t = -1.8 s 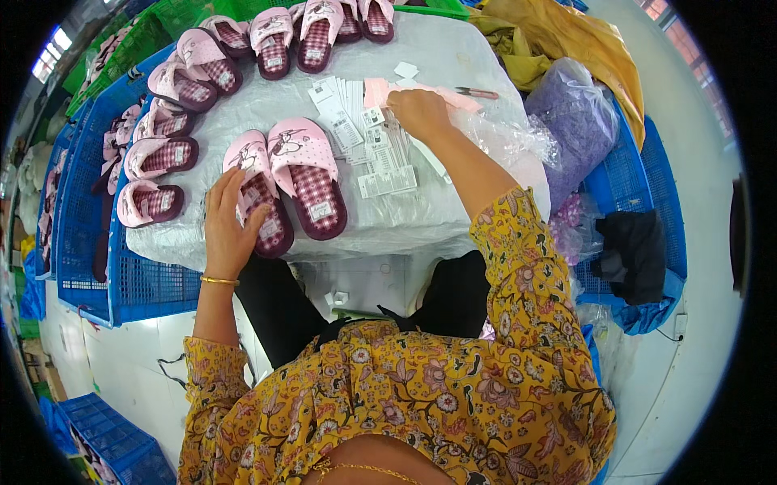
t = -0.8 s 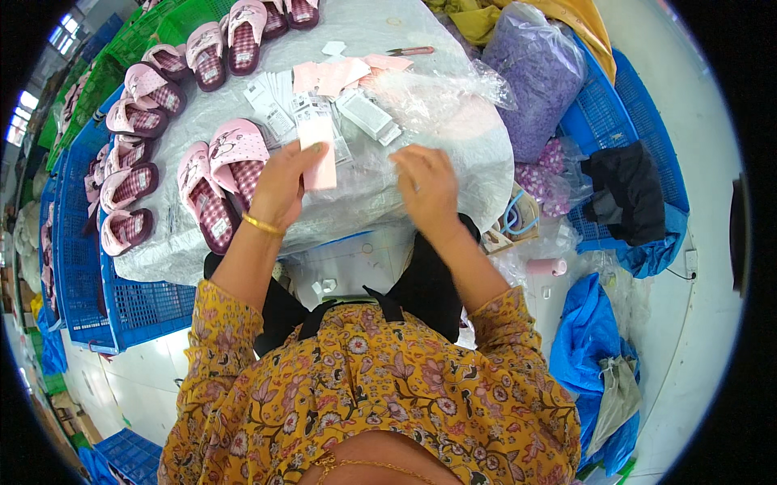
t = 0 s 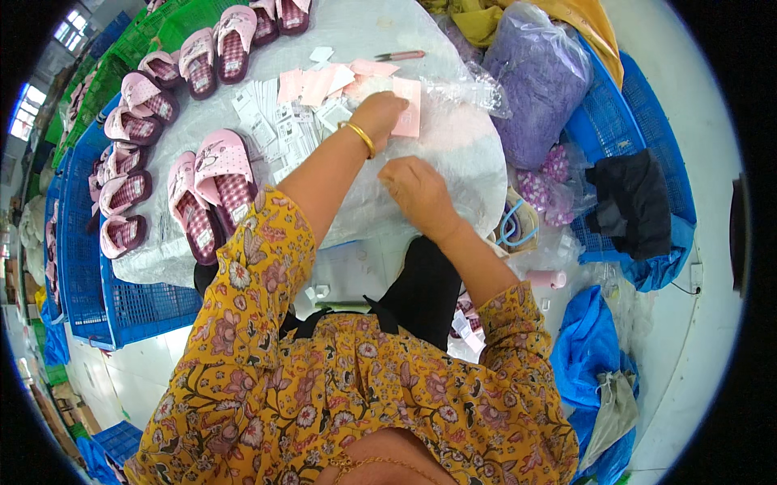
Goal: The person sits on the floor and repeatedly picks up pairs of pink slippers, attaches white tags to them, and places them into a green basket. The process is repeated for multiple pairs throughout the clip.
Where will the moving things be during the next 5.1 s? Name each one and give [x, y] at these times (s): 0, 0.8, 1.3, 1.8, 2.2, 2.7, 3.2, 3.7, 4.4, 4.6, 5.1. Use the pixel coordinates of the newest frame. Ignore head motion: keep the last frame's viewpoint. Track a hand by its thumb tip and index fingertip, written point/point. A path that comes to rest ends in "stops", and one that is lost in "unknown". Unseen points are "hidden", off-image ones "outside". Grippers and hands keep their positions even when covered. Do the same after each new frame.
pink card tag: [407, 107] [411, 127] [402, 154] [407, 162] [391, 233] [372, 252] [364, 277] [351, 261] hidden hidden hidden
white printed tag: hidden hidden hidden hidden hidden hidden hidden hidden hidden [290, 158] [296, 193]
left hand: [405, 107]/[409, 105] [406, 125]/[412, 128] [390, 158]/[403, 155] [396, 167]/[409, 164] [366, 243]/[396, 234] [348, 254]/[375, 245] [360, 249]/[354, 245] [318, 197]/[313, 190] [268, 134]/[266, 137] [259, 158]/[258, 158] [284, 249]/[270, 222]
right hand: [387, 187]/[387, 179] [433, 199]/[434, 193] [427, 199]/[430, 182] [428, 204]/[428, 192] [425, 225]/[423, 213] [412, 244]/[406, 235] [384, 249]/[382, 236] [366, 238]/[367, 230] [364, 231]/[367, 224] [361, 210]/[363, 202] [307, 189]/[308, 186]

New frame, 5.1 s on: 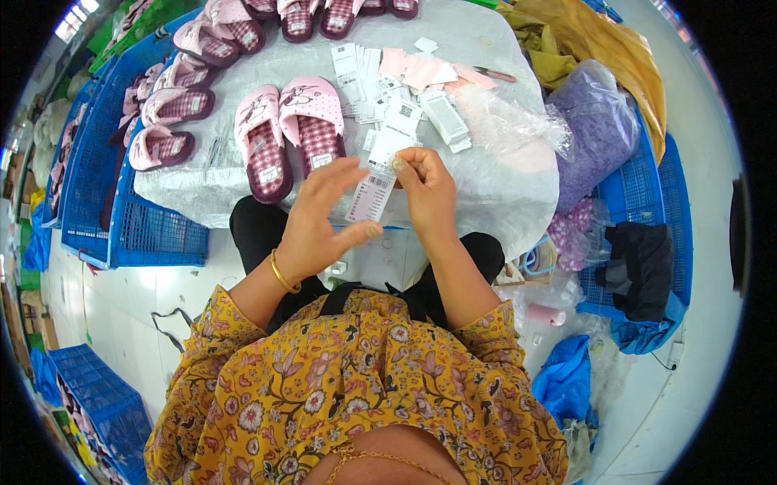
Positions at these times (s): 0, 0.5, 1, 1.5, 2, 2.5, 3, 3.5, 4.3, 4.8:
white printed tag: [384, 161] [381, 182] [379, 216] [379, 208] [393, 200] [388, 217] [383, 234] [394, 228] [411, 219] [413, 213]
left hand: [367, 210]/[363, 179] [375, 205]/[377, 193] [379, 200]/[375, 185] [380, 194]/[381, 191] [389, 205]/[386, 200] [393, 210]/[391, 202] [388, 207]/[393, 212] [387, 222]/[385, 223] [365, 136]/[375, 120] [376, 131]/[378, 123]
right hand: [397, 162]/[396, 159] [396, 189]/[400, 180] [406, 201]/[409, 193] [406, 201]/[412, 186] [404, 202]/[407, 189] [400, 211]/[404, 206] [399, 216]/[405, 209] [399, 233]/[403, 223] [420, 207]/[420, 206] [420, 211]/[422, 204]

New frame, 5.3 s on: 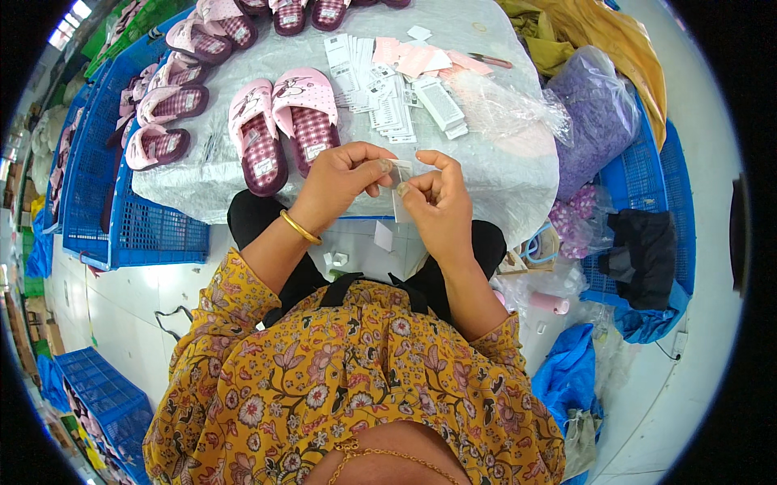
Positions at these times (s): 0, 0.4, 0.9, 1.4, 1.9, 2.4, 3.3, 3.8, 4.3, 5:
pink card tag: [384, 236] [385, 228] [386, 218] [387, 209] [391, 209] [394, 209] hidden hidden hidden hidden
white printed tag: [401, 206] [404, 215] [407, 237] [408, 203] [406, 201] [395, 173] hidden hidden hidden hidden
white barcode tag: [399, 170] [399, 196] [397, 227] [384, 187] [402, 200] [391, 172] [350, 187] [327, 196] [292, 209] [288, 208]
white QR code tag: hidden hidden hidden hidden hidden [399, 115] [388, 219] [339, 240] [315, 210] [308, 214]
left hand: [382, 165]/[392, 161] [388, 181]/[396, 174] [391, 189]/[389, 196] [375, 89]/[386, 80] [372, 68]/[380, 65] [384, 108]/[393, 100] [364, 181]/[365, 173] [297, 138]/[302, 125] [296, 122]/[297, 119] [294, 130]/[304, 125]
right hand: [403, 190]/[419, 159] [405, 192]/[415, 169] [401, 209]/[411, 191] [412, 189]/[414, 178] [423, 198]/[422, 191] [417, 157]/[433, 134] [396, 207]/[405, 189] [335, 238]/[333, 230] [308, 149]/[317, 134] [309, 138]/[320, 124]

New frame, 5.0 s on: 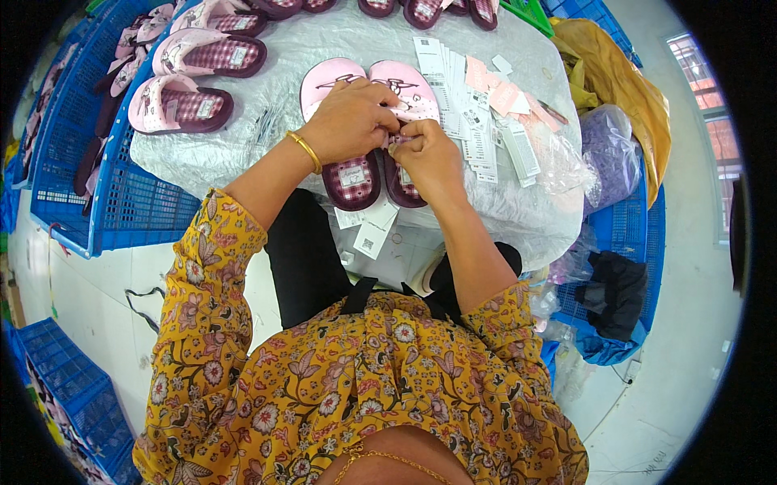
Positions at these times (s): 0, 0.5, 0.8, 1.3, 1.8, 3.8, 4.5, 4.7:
white barcode tag: [348, 218] [350, 224] [346, 218] [351, 219] [353, 220] [340, 229] [417, 159] [419, 164]
white QR code tag: [375, 230] [381, 229] [383, 226] [387, 221] [391, 226] [377, 238] [444, 153] [460, 132]
left hand: [380, 134]/[390, 132] [387, 119]/[387, 115] [384, 117]/[386, 111] [346, 139]/[356, 128] [354, 142]/[365, 122] [353, 117]/[360, 111] [353, 131]/[355, 123] [355, 136]/[359, 128]
right hand: [393, 149]/[406, 135] [398, 140]/[403, 130] [399, 130]/[396, 127] [416, 128]/[414, 124] [376, 147]/[381, 129] [371, 232]/[373, 229] [425, 187]/[433, 168] [445, 173]/[452, 153]

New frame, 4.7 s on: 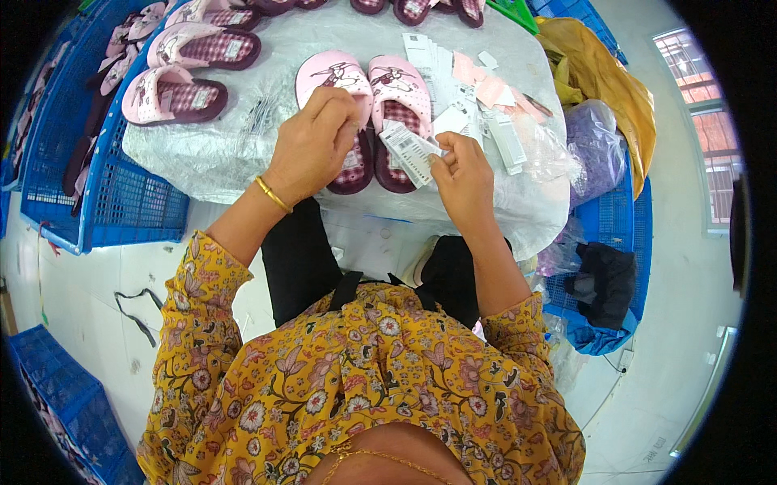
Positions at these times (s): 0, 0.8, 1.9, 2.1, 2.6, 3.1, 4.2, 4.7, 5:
white barcode tag: [409, 153] [412, 151] [395, 141] [394, 141] [396, 141] [397, 137] [396, 135] [399, 154] hidden
left hand: [348, 123]/[352, 115] [360, 112]/[364, 109] [375, 135]/[383, 130] [378, 140]/[386, 135] [379, 144]/[387, 139] [381, 148]/[392, 141] [388, 156]/[390, 145] [334, 102]/[331, 95] [293, 100]/[290, 99]
right hand: [435, 160]/[441, 141] [460, 128]/[457, 120] [426, 175]/[422, 153] [419, 182]/[421, 158] [417, 184]/[422, 168] [411, 173]/[415, 165] [399, 167]/[399, 155] [386, 144]/[400, 124] [362, 118]/[376, 87]

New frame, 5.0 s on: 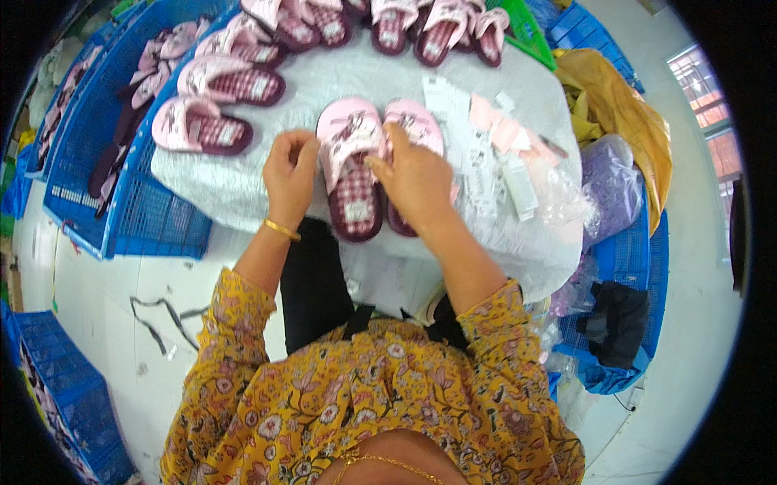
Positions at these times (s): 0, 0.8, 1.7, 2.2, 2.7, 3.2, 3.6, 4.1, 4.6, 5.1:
pair of pink slippers: [379, 160] outside hidden hidden hidden hidden hidden hidden hidden hidden
pair of pink slippers: [419, 27] [419, 27] [421, 37] [374, 158] [387, 162] stops
pink card tag: hidden hidden hidden [516, 131] [508, 130] [505, 130] [534, 131] [542, 213] [555, 215] [551, 208]
left hand: [313, 143]/[311, 141] [316, 161]/[313, 159] [327, 173]/[315, 157] [331, 152]/[321, 129] [322, 149]/[316, 133] [313, 147]/[311, 135] [372, 142]/[368, 116] [521, 197]/[513, 191] [543, 195]/[533, 198] [538, 189]/[535, 191]
right hand: [378, 163]/[391, 133] outside [421, 43]/[428, 41] [385, 177]/[390, 151] [501, 139]/[515, 122] [506, 130]/[513, 128] [538, 128]/[540, 131] [546, 226]/[549, 217] [520, 231]/[524, 231] [516, 228]/[520, 230]

